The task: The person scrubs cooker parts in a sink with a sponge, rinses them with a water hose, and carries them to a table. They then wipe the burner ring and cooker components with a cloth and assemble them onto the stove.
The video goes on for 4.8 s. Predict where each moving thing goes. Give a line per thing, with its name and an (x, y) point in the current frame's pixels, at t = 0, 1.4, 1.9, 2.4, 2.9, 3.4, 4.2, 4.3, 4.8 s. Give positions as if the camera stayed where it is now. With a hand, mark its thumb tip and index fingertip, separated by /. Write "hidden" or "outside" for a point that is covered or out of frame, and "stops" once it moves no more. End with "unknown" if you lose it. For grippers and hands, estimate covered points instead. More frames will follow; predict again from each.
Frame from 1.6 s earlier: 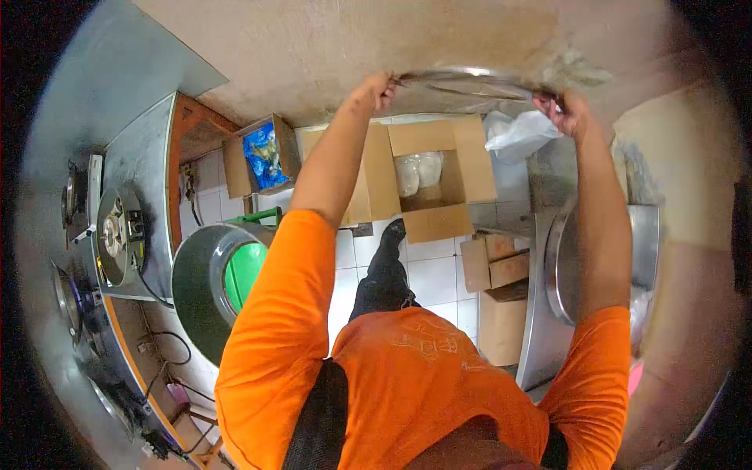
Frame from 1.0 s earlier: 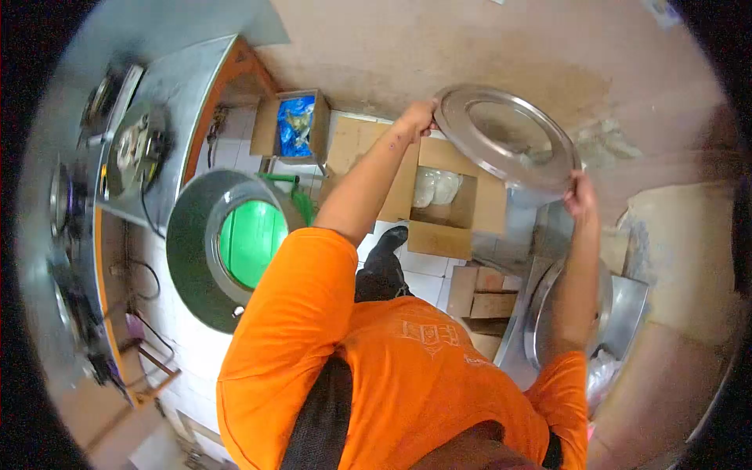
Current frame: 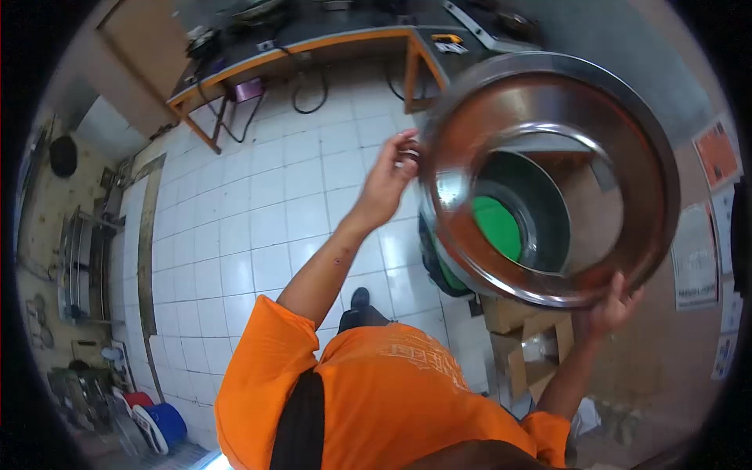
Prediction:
shiny steel burner ring: (549, 186) (228, 182) (191, 104) (186, 66) (218, 33) outside outside stops
purple cloth: hidden (210, 55) (209, 62) (170, 57) (205, 17) (317, 25) (411, 24) (443, 18) (495, 42)
left hand: (410, 161)/(411, 139) (215, 179)/(216, 184) (178, 109)/(179, 109) (175, 77)/(175, 75) (205, 43)/(207, 40) (285, 9)/(288, 5) outside outside outside
right hand: (614, 280)/(625, 272) (241, 60)/(243, 60) (217, 66)/(214, 62) (179, 66)/(171, 64) (215, 28)/(212, 24) (327, 46)/(322, 40) (415, 43)/(418, 40) (448, 38)/(452, 36) (502, 56)/(502, 55)

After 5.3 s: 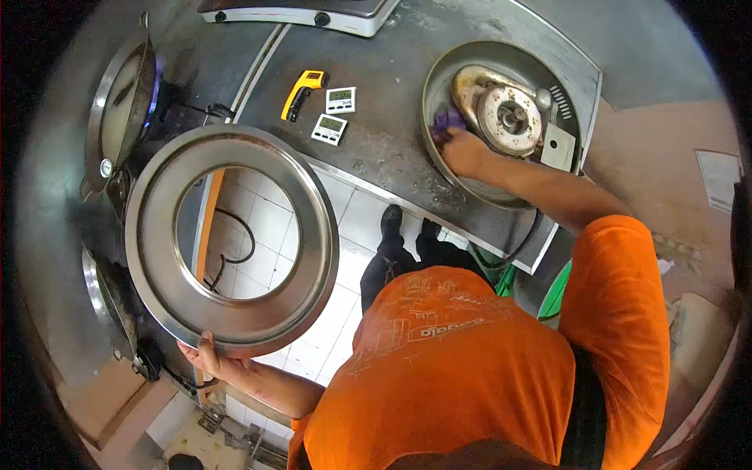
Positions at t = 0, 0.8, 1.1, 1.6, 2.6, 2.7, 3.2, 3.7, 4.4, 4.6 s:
shiny steel burner ring: (233, 240) (231, 210) (240, 188) (346, 90) (504, 125) stops
purple cloth: (447, 125) (573, 202) (460, 189) (549, 255) (567, 191) (580, 197) (563, 177) (442, 88) (564, 73) (564, 73)
left hand: (202, 334)/(178, 322) (182, 303)/(162, 287) (175, 282)/(156, 263) (220, 190)/(198, 161) (451, 109)/(425, 122) (448, 107)/(424, 122) (438, 108)/(422, 129) (427, 106)/(425, 119) (427, 112)/(424, 116) (477, 160)/(467, 175)
right hand: (452, 160)/(447, 154) (584, 196)/(571, 181) (475, 203)/(478, 183) (573, 241)/(561, 227) (589, 165)/(593, 166) (601, 166)/(597, 170) (565, 183)/(566, 168) (462, 80)/(462, 79) (625, 81)/(632, 83) (674, 228)/(679, 226)

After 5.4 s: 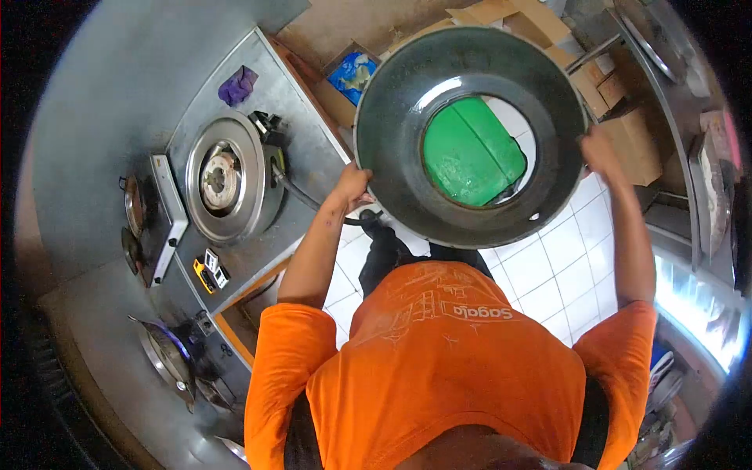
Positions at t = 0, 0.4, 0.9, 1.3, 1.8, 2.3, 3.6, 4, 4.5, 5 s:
purple cloth: (237, 85) (237, 85) (237, 85) (237, 85) hidden hidden hidden (134, 80) (211, 221) (269, 122)
large dark open-bottomed cooker body: (470, 139) (487, 121) (465, 124) (463, 143) (256, 162) (176, 202) (209, 182) (177, 201) (159, 226) (152, 233)
left hand: (375, 171)/(378, 162) (392, 186)/(392, 175) (339, 142)/(344, 152) (350, 149)/(352, 165) (147, 246)/(156, 243) (144, 271)/(149, 271) (147, 267)/(153, 267) (149, 274)/(141, 263) stops
right hand: (578, 140)/(578, 134) (620, 117)/(617, 88) (619, 120)/(615, 122) (617, 147)/(609, 147) (547, 22)/(538, 7) (191, 100)/(200, 91) (218, 57)/(221, 47) (127, 111)/(116, 111) (187, 242)/(183, 241) (236, 141)/(236, 135)

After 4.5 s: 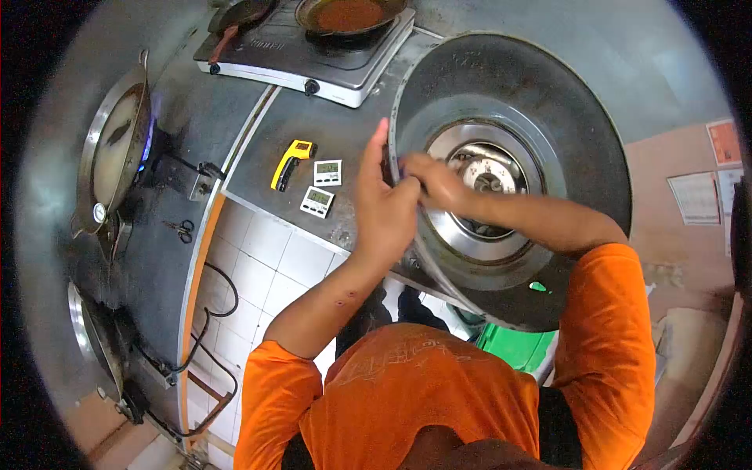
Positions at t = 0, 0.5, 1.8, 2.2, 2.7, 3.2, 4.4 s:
purple cloth: (403, 166) (549, 226) (437, 98) (518, 59) (567, 106) hidden (455, 260)
large dark open-bottomed cooker body: (503, 182) (498, 174) (514, 175) (516, 178) (514, 178) (506, 185) (538, 207)
left hand: (411, 183)/(392, 127) (411, 180)/(391, 121) (412, 179)/(394, 118) (411, 181)/(394, 119) (413, 180)/(389, 123) (406, 179)/(384, 133) (403, 168)/(393, 140)
right hand: (419, 183)/(418, 175) (553, 224)/(553, 215) (439, 115)/(444, 107) (506, 78)/(516, 79) (564, 126)/(563, 115) (400, 194)/(398, 190) (453, 243)/(438, 253)

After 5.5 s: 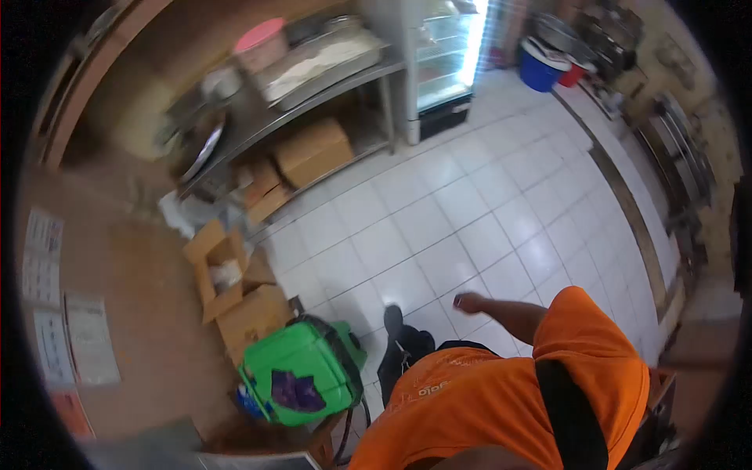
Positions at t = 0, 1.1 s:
left hand: (381, 402)/(383, 404) (482, 117)/(479, 123)
right hand: (454, 306)/(455, 306) (575, 108)/(571, 111)

